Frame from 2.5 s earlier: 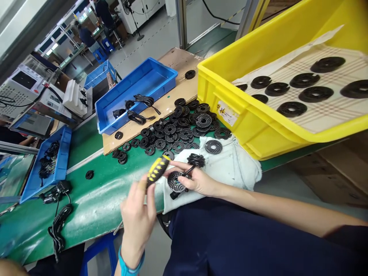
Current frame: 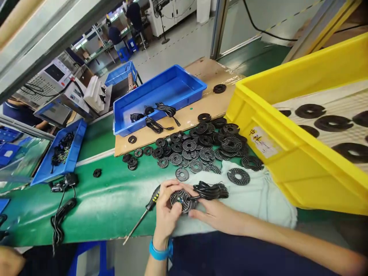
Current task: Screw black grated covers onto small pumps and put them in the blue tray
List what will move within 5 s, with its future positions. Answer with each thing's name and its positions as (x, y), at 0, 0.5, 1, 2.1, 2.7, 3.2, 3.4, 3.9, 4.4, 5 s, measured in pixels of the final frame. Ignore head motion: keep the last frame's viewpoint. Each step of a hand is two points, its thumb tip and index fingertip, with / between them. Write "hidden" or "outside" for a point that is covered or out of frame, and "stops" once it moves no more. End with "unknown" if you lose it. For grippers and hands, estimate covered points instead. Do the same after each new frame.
yellow and black screwdriver: (147, 209) (147, 209) (147, 209) (155, 198) (175, 203) (183, 183) (191, 184) (195, 182) (138, 190) (135, 205)
black pump with bundled cord: (183, 201) (191, 208) (186, 180) (204, 185) (211, 187) (214, 188) (217, 189) (218, 189) (209, 188) (200, 191)
left hand: (181, 205)/(183, 191) (177, 196)/(183, 190) (182, 185)/(183, 174) (179, 197)/(162, 177) (187, 227)/(182, 214) (191, 215)/(201, 196) (195, 207)/(207, 185) (198, 206)/(211, 184) (143, 202)/(139, 187) (197, 185)/(198, 174)
right hand: (186, 211)/(169, 188) (197, 214)/(191, 183) (180, 193)/(190, 158) (200, 193)/(205, 176) (202, 196)/(208, 175) (203, 195)/(210, 177) (205, 196)/(211, 175) (204, 195)/(212, 173) (205, 198)/(210, 175) (203, 200)/(211, 167)

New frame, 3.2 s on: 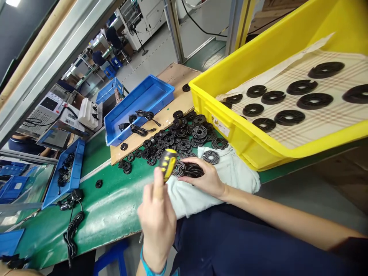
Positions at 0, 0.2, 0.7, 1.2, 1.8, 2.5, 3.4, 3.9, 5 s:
yellow and black screwdriver: (164, 172) (174, 173) (176, 169) (134, 187) (134, 202) stops
black pump with bundled cord: (185, 169) (188, 170) (188, 169) (182, 170) (176, 174) (180, 176) (177, 172) (176, 172) (173, 184)
left hand: (162, 189)/(156, 170) (170, 186)/(172, 166) (171, 184)/(174, 164) (135, 194)/(130, 182) (172, 170)/(173, 162) (171, 171)/(172, 171) (166, 166)/(173, 160) (171, 158)/(177, 152) (172, 184)/(164, 180)
right hand: (177, 177)/(182, 162) (179, 177)/(183, 160) (178, 176)/(182, 158) (180, 178)/(181, 160) (177, 180)/(178, 153) (180, 167)/(171, 164) (172, 176)/(168, 165) (170, 184)/(165, 168) (173, 186)/(167, 171)

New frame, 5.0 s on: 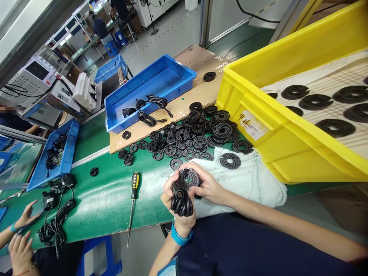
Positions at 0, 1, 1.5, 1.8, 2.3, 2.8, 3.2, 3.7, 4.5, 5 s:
black pump with bundled cord: (186, 186) (196, 178) (137, 155) (120, 122) (123, 124) stops
pale green cloth: (241, 182) (241, 182) (241, 182) (241, 182) (241, 182) (214, 187) (200, 186) (204, 190) (202, 188) (200, 182)
left hand: (189, 188)/(178, 181) (198, 187)/(180, 175) (139, 154)/(127, 142) (111, 124)/(115, 113) (118, 121)/(122, 119) (190, 201)/(191, 182) (179, 179)/(179, 166) (215, 159)/(216, 145) (178, 160)/(179, 150) (184, 174)/(185, 159)

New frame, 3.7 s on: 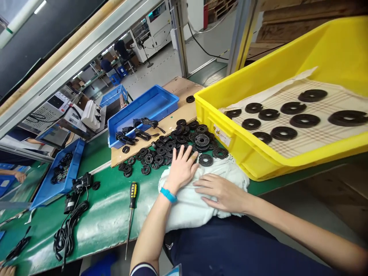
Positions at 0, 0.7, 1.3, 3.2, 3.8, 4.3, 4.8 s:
black pump with bundled cord: (71, 202) (71, 202) (71, 202) (73, 210) (75, 191) (30, 198) (156, 208)
pale green cloth: (195, 195) (195, 195) (193, 189) (192, 177) stops
left hand: (199, 164)/(200, 153) (171, 168)/(171, 159) (175, 180)/(175, 166) (81, 201)/(76, 201) (80, 179)/(76, 180) (26, 195)/(40, 197) (175, 160)/(173, 148)
right hand: (200, 195)/(194, 192) (193, 191)/(182, 180) (183, 182)/(177, 167) unknown

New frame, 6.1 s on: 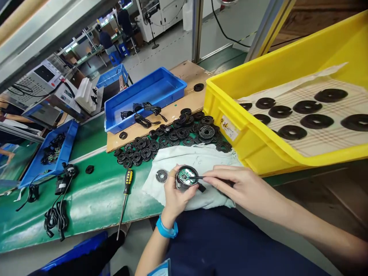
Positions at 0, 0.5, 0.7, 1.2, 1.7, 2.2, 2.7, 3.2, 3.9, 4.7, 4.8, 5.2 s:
black pump with bundled cord: (187, 178) (191, 183) (190, 183) (186, 184) (185, 183) (185, 183) (184, 185) (184, 186) (179, 184) (175, 187) (176, 187) (180, 186)
round black grated cover: (162, 176) (162, 176) (162, 176) (162, 176) (162, 176) (162, 176) (162, 176) (162, 176) (162, 178) (173, 184) (175, 184) (178, 182)
left hand: (197, 184)/(183, 168) (208, 195)/(191, 169) (199, 195)/(189, 170) (201, 196)/(189, 174) (201, 196)/(185, 166) (201, 197)/(187, 172) (198, 200)/(186, 172) (199, 201)/(185, 172) (167, 178)/(162, 170) (180, 197)/(169, 174) (180, 196)/(171, 171) (183, 194)/(178, 168)
right hand: (203, 178)/(201, 184) (197, 175)/(202, 182) (199, 173)/(208, 184) (196, 172)/(198, 179) (190, 169)/(200, 178) (191, 173)/(196, 177) (193, 176)/(195, 181) (194, 178)/(197, 184) (188, 177)/(197, 186) (186, 178)/(193, 183) (187, 178)/(192, 182) (190, 176)/(193, 180)

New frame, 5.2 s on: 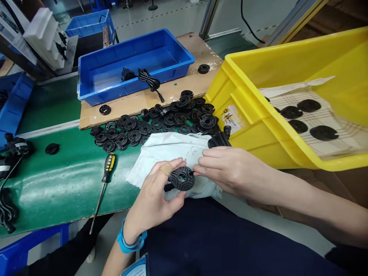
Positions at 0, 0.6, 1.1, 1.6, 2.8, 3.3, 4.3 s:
round black grated cover: (182, 178) (183, 177) (149, 161) (148, 161) (148, 161) (149, 161) (182, 177)
left hand: (182, 190)/(185, 160) (187, 190)/(187, 162) (152, 167)/(147, 152) (191, 185)/(190, 174) (195, 185)/(176, 162) (153, 166)/(141, 154) (185, 185)/(178, 166)
right hand: (199, 172)/(196, 174) (198, 170)/(196, 172) (197, 168)/(196, 174) (197, 168)/(194, 175) (204, 165)/(200, 175) stops

